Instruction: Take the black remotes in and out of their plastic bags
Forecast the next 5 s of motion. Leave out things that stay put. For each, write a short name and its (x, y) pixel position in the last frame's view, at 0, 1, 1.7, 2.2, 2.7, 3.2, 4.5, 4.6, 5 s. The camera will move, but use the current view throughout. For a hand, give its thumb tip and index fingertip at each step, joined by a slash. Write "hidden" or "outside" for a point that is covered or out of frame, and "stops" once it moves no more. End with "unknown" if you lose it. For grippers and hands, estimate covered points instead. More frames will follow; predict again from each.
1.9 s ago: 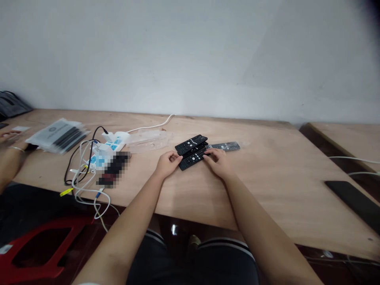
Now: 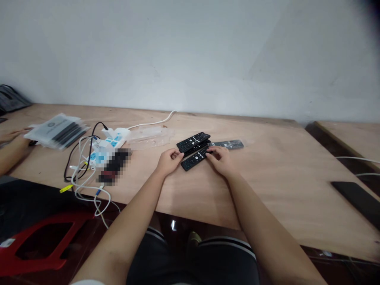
clear plastic bag: hidden hidden hidden hidden (153, 139) (152, 140) (161, 155) stops
left hand: (184, 154)/(181, 157) (184, 154)/(182, 157) (184, 154)/(182, 157) (184, 154)/(182, 155) (160, 145)/(152, 135) (158, 148)/(154, 143) (171, 170)/(168, 158) (171, 169)/(168, 157) (172, 172)/(173, 160)
right hand: (207, 153)/(206, 152) (207, 152)/(206, 152) (202, 156)/(203, 147) (200, 161)/(201, 149) (199, 160)/(201, 150) (199, 161)/(202, 151) (209, 153)/(209, 156) (208, 153)/(209, 157) (210, 150)/(210, 153)

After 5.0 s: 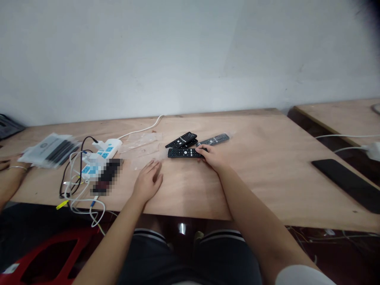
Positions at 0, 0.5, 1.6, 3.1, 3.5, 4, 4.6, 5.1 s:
black remote control: (186, 153) (186, 158) (184, 160) (193, 158) (188, 157) (191, 157) (207, 157) (213, 156)
clear plastic bag: (151, 161) (157, 162) (160, 162) (187, 161) (186, 158) (188, 158) (205, 157) (212, 156)
left hand: (162, 174)/(163, 163) (162, 175)/(162, 162) (171, 166)/(169, 156) (189, 166)/(184, 157) (164, 156)/(159, 147) (162, 156)/(157, 149) stops
right hand: (195, 148)/(196, 151) (192, 152)/(194, 156) (190, 154)/(190, 155) (193, 154)/(199, 149) (199, 147)/(199, 144) (202, 148)/(204, 145) (226, 153)/(226, 151) (228, 152)/(238, 151)

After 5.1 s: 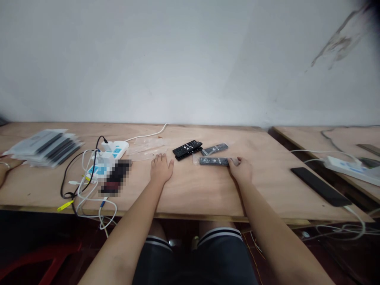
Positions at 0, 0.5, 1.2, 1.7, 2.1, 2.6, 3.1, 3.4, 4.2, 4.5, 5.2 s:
black remote control: (216, 162) (216, 162) (216, 162) (223, 159) (227, 160) stops
black remote control: (187, 148) (187, 148) (187, 148) (187, 148) (187, 148) (187, 148) (188, 150) (192, 150) (185, 166) stops
clear plastic bag: (214, 162) (215, 162) (216, 162) (223, 159) (228, 160) stops
clear plastic bag: (148, 154) (148, 154) (148, 154) (148, 154) (148, 154) (148, 154) (148, 154) (148, 154) (152, 159) (151, 159) (154, 164)
left hand: (172, 160)/(166, 154) (172, 161)/(165, 155) (172, 161)/(164, 155) (172, 161)/(165, 156) (171, 162)/(166, 159) (171, 162)/(166, 160) (171, 162)/(166, 160) (171, 162)/(166, 161) (166, 162)/(163, 162) (165, 162)/(164, 163) (169, 171)/(172, 169)
right hand: (229, 158)/(235, 158) (233, 161)/(233, 164) (218, 162)/(217, 160) (222, 161)/(221, 153) (196, 162)/(193, 149) (194, 158)/(190, 148) (198, 154)/(194, 145) (198, 155)/(196, 145) (192, 174)/(190, 164) (193, 174)/(189, 165) (196, 175)/(191, 165)

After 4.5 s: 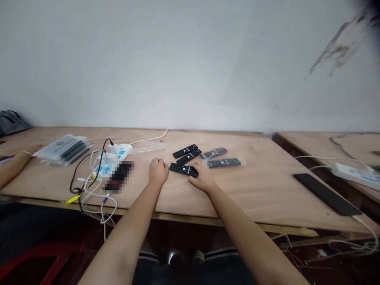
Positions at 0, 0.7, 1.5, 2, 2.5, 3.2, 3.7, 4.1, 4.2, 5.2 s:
clear plastic bag: (152, 161) (154, 166) stops
left hand: (165, 164)/(164, 165) (168, 172)/(171, 171) (171, 175)/(173, 168) (169, 173)/(169, 171) (167, 171)/(168, 174) (169, 169)/(169, 174) (169, 170)/(170, 171) (169, 171)/(169, 172) (169, 171)/(168, 172) (168, 173)/(167, 169)

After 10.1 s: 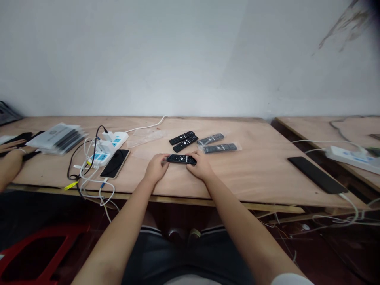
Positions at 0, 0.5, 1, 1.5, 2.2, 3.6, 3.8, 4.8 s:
clear plastic bag: (151, 158) (153, 159) (153, 159) (152, 159) (153, 157) (160, 159) (162, 158) (168, 162)
left hand: (168, 162)/(170, 156) (168, 163)/(171, 152) (168, 162)/(172, 155) (166, 161)/(170, 155) (169, 165)/(171, 152) (181, 163)/(179, 154) (177, 163)/(177, 152) (181, 161)/(181, 154)
right hand: (189, 164)/(185, 155) (189, 163)/(186, 155) (188, 165)/(184, 157) (189, 164)/(185, 156) (189, 165)/(184, 157) (191, 164)/(185, 154) (192, 163)/(185, 154) (190, 155)/(190, 151)

